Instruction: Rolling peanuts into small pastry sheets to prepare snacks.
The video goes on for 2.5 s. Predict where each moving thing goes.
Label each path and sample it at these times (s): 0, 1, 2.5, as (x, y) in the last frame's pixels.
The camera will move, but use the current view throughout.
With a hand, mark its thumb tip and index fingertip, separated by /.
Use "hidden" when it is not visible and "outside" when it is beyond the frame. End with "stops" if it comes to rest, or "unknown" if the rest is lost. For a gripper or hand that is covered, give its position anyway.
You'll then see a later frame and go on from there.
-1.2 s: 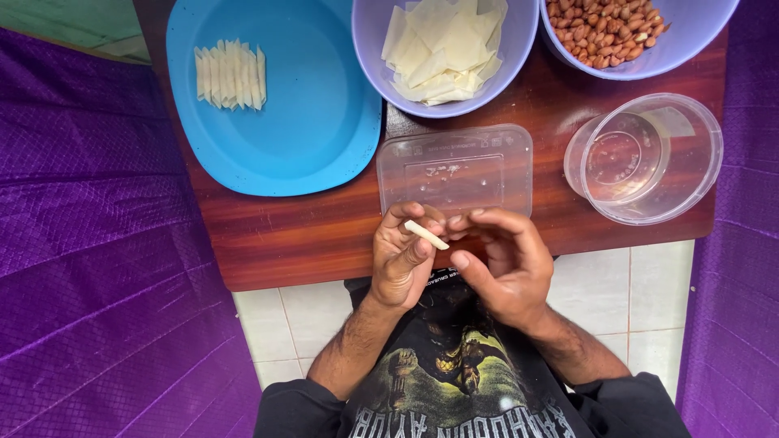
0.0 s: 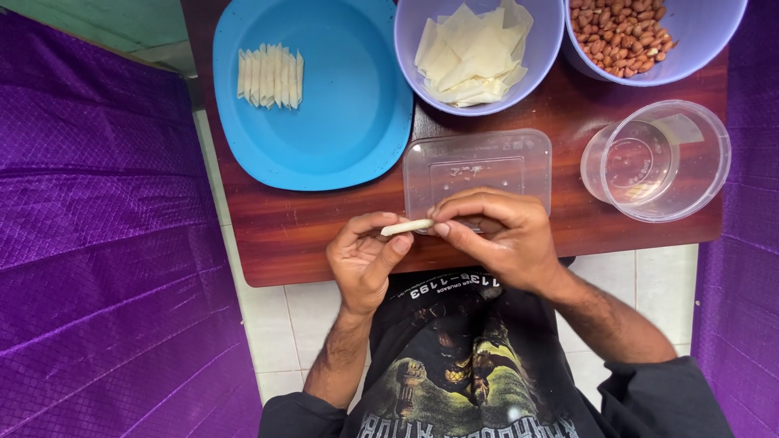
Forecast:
rolled pastry stick: (408, 226) (292, 102) hidden
left hand: (403, 239)/(389, 216) (288, 127)/(281, 123) (299, 100)/(289, 104)
right hand: (434, 226)/(435, 220) (308, 68)/(285, 65) (320, 59)/(288, 32)

